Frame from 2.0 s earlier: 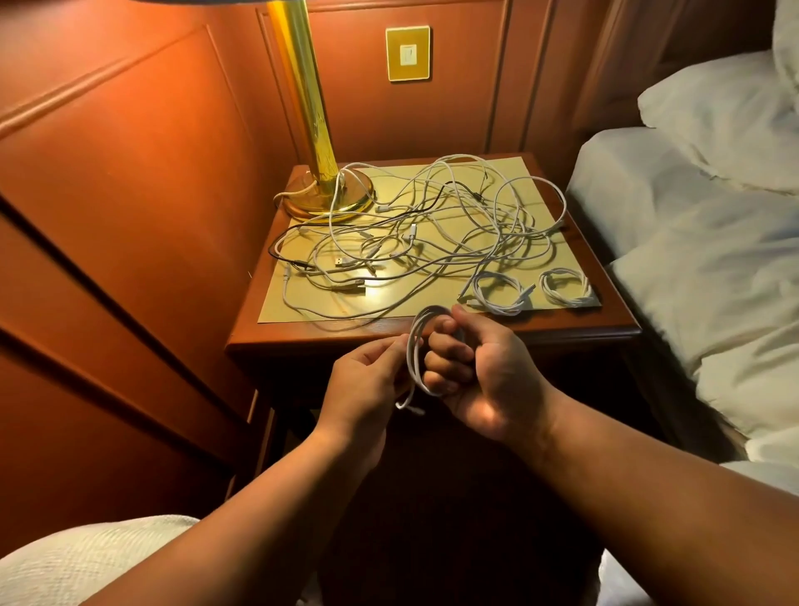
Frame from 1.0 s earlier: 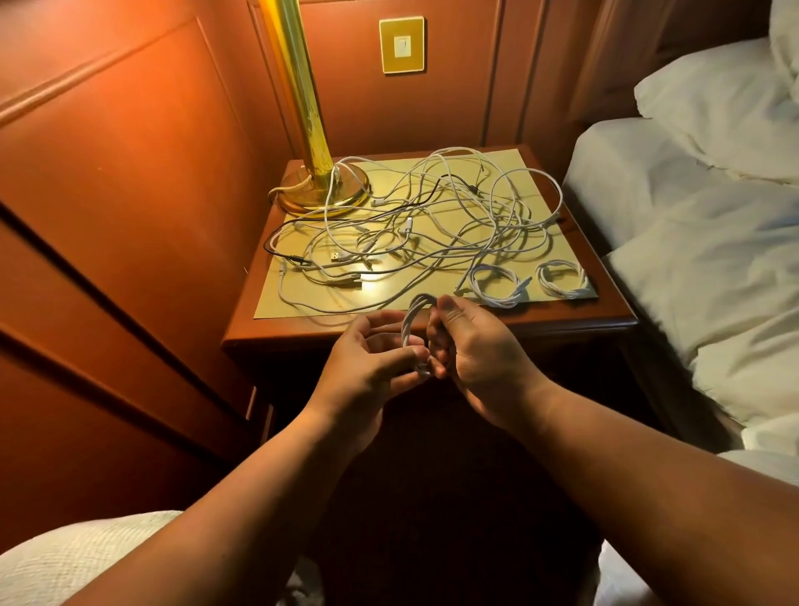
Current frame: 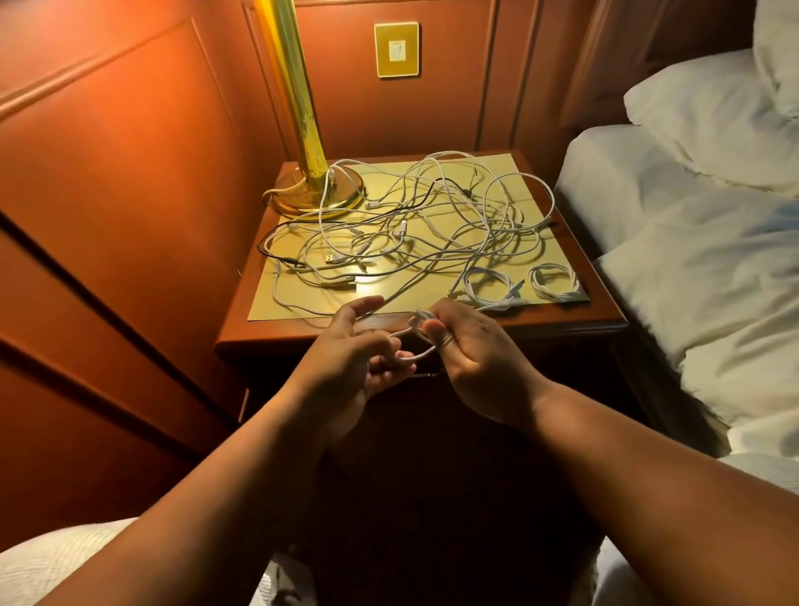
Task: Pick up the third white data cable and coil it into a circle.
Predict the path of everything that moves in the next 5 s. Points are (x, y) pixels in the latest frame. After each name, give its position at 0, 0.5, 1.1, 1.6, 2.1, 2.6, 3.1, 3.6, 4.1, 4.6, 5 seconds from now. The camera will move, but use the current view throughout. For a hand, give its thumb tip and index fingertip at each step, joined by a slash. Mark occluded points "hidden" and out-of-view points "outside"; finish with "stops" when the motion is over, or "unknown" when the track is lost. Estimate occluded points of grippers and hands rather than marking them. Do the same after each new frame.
white data cable: (422, 332) (440, 345) (445, 336) (415, 337) (412, 341) (425, 327) (433, 342) (446, 318) (422, 329) (412, 347) (413, 344)
left hand: (401, 345)/(391, 296) (403, 362)/(419, 356) (429, 351)/(423, 357) (406, 343)/(415, 346) (418, 349)/(411, 313) (397, 345)/(380, 314) (404, 370)/(414, 362) (399, 346)/(415, 333) (397, 348)/(399, 345) (400, 354)/(383, 331) (408, 349)/(383, 294)
right hand: (423, 320)/(428, 339) (448, 310)/(442, 335) (474, 298)/(477, 318) (438, 311)/(425, 338) (430, 321)/(427, 342) (445, 312)/(440, 314) (454, 320)/(448, 315) (468, 302)/(463, 300) (440, 333)/(430, 332) (398, 377)/(402, 375) (420, 350)/(406, 357)

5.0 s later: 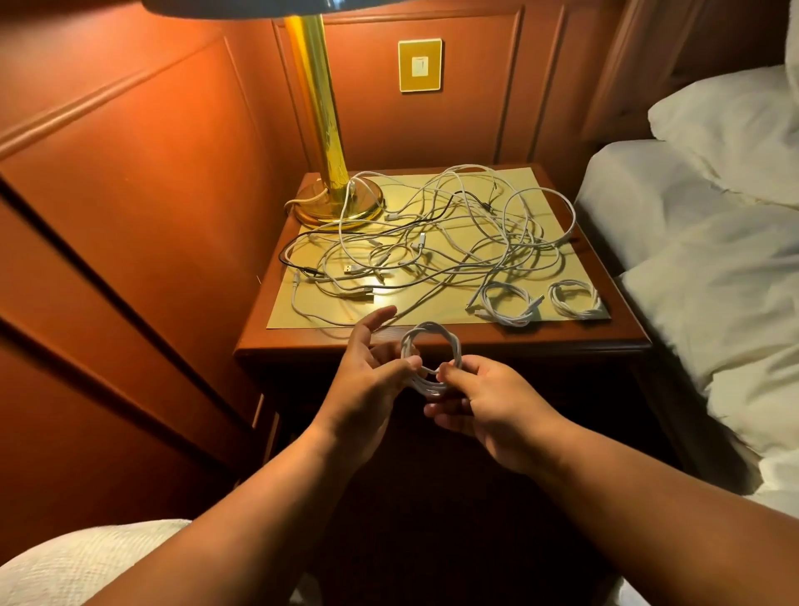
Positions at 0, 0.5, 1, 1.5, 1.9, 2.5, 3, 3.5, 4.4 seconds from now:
white data cable: (431, 359) (429, 358) (430, 352) (433, 346) (413, 359) (439, 335) (433, 333) (436, 337) (443, 330)
left hand: (427, 364)/(402, 308) (420, 365)/(409, 319) (427, 352)/(405, 310) (438, 360)/(411, 334) (407, 374)/(407, 344) (419, 360)/(418, 321) (403, 363)/(416, 327) (415, 353)/(418, 337) (425, 351)/(417, 339)
right hand: (437, 365)/(423, 371) (435, 373)/(427, 373) (436, 366)/(428, 368) (451, 350)/(457, 349) (426, 368)/(434, 366) (456, 333)/(457, 328) (449, 338)/(447, 331) (443, 353)/(437, 349) (455, 342)/(455, 341)

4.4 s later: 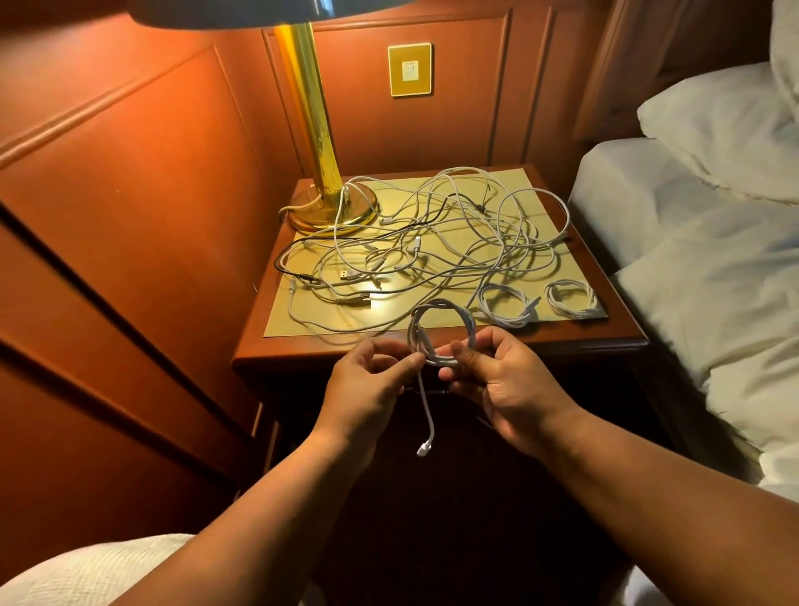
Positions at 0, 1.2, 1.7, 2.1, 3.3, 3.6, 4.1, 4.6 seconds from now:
white data cable: (441, 334) (434, 353) (430, 363) (447, 340) (454, 383) (450, 381) (453, 368) (450, 372)
left hand: (424, 356)/(415, 344) (391, 346)/(375, 326) (420, 352)/(408, 322) (423, 357)/(418, 332) (415, 369)/(446, 355) (412, 368)/(456, 359) (423, 361)/(432, 357) (423, 361)/(432, 352)
right hand: (453, 346)/(453, 345) (430, 376)/(430, 369) (430, 386)/(428, 384) (445, 357)/(449, 353) (458, 379)/(439, 376) (434, 372)/(429, 362) (438, 349)/(434, 350) (438, 349)/(429, 352)

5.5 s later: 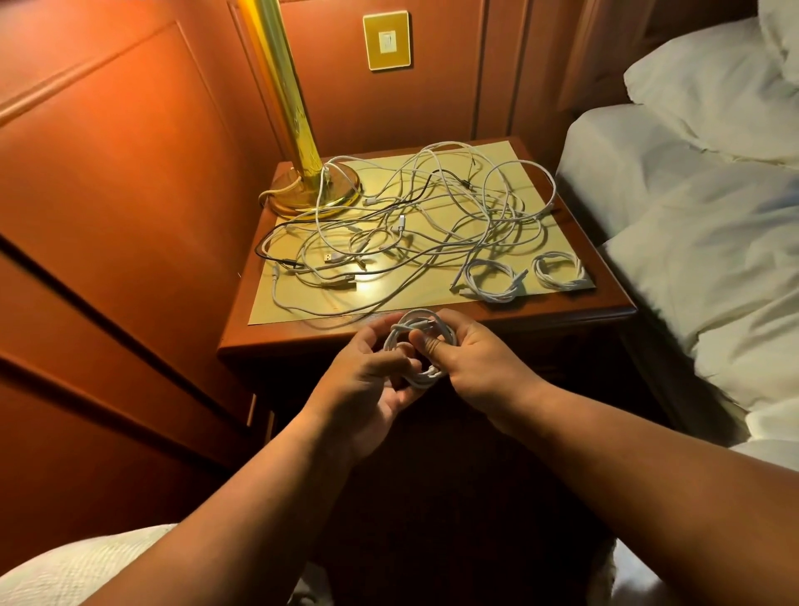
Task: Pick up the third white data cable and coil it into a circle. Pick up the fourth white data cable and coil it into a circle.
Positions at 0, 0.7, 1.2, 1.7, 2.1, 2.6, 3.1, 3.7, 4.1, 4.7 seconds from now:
white data cable: (419, 347) (434, 345) (433, 340) (426, 340) (425, 340) (449, 319) (478, 281) (423, 292) stops
white data cable: (502, 210) (502, 210) (502, 210) (502, 210) (502, 210) (502, 210) (502, 210) (502, 210) (502, 210) (418, 216)
left hand: (425, 371)/(414, 314) (408, 362)/(423, 316) (403, 337)/(416, 338) (409, 343)/(397, 319) (410, 342)/(408, 303) (424, 335)/(420, 304) (391, 288)/(393, 269) (364, 256)/(363, 257) (359, 269)/(354, 263) (374, 237)/(363, 246)
right hand: (412, 330)/(399, 320) (422, 335)/(412, 328) (432, 333)/(423, 342) (432, 334)/(425, 332) (436, 334)/(435, 342) (466, 310)/(463, 309) (476, 263)/(488, 250) (422, 264)/(436, 257) (446, 245)/(447, 248) (409, 196)/(384, 217)

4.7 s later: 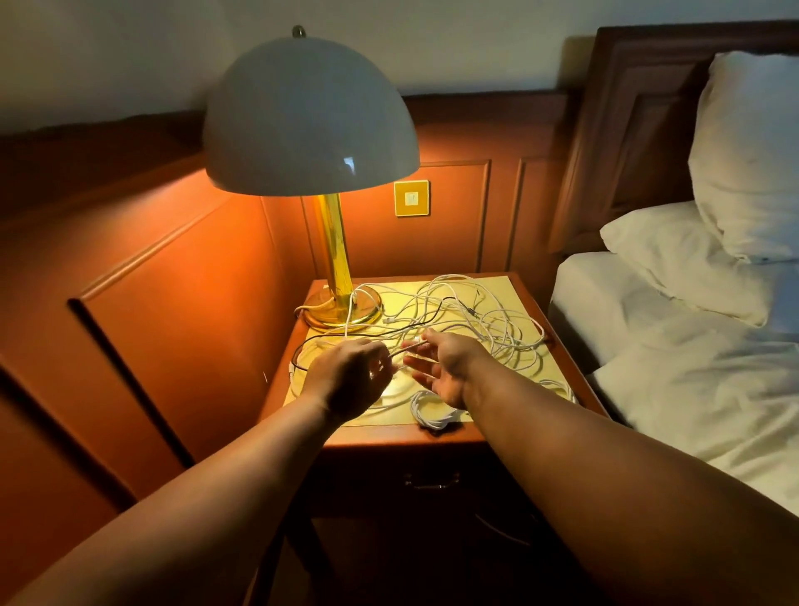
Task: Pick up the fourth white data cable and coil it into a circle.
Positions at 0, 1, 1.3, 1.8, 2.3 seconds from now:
white data cable: (431, 340) (523, 334) (517, 314) (490, 337) (464, 325)
left hand: (397, 364)/(386, 369) (478, 355)/(487, 325) (503, 334)/(509, 325) (499, 321)/(483, 290) (469, 305)/(457, 291)
right hand: (426, 332)/(405, 346) (554, 277)/(541, 283) (585, 248)/(559, 262) (515, 324)/(508, 323) (504, 298)/(495, 302)

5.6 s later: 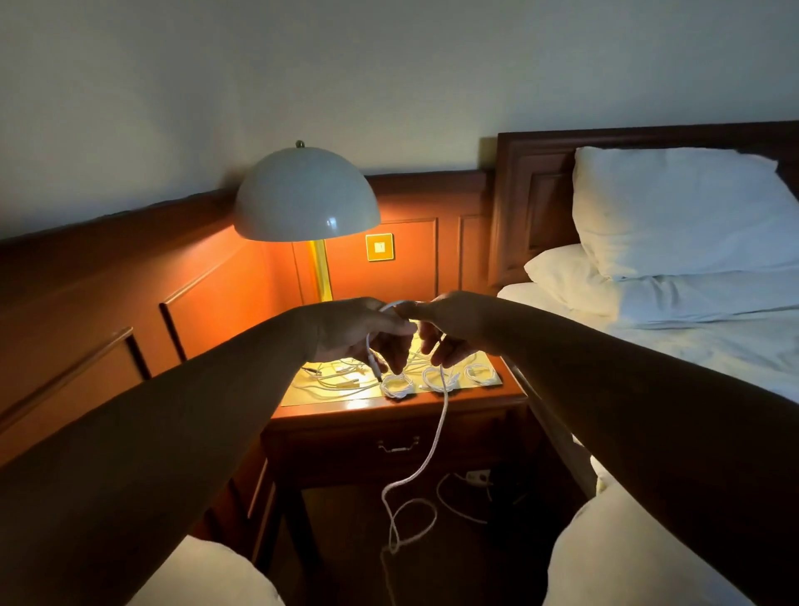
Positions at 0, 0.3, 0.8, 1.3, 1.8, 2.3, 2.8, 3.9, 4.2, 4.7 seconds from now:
white data cable: (441, 419) (421, 425) (413, 421) (388, 435) (396, 421) (381, 431) (386, 427) (392, 435) (400, 440) (406, 421)
left hand: (400, 325)/(389, 340) (390, 311)/(382, 329) (390, 317)/(389, 331) (400, 411)/(402, 413) (390, 422)/(393, 422) (383, 399)/(393, 401) (392, 408)/(403, 409) (389, 406)/(405, 419) (394, 413)/(403, 416) (404, 440)/(401, 446)
right hand: (397, 305)/(416, 339) (402, 329)/(414, 324) (372, 343)/(364, 351) (418, 342)/(404, 356) (393, 402)/(399, 425) (387, 394)/(378, 408) (398, 385)/(394, 393) (403, 392)/(404, 406) (392, 395)/(391, 407) (397, 424)/(405, 434)

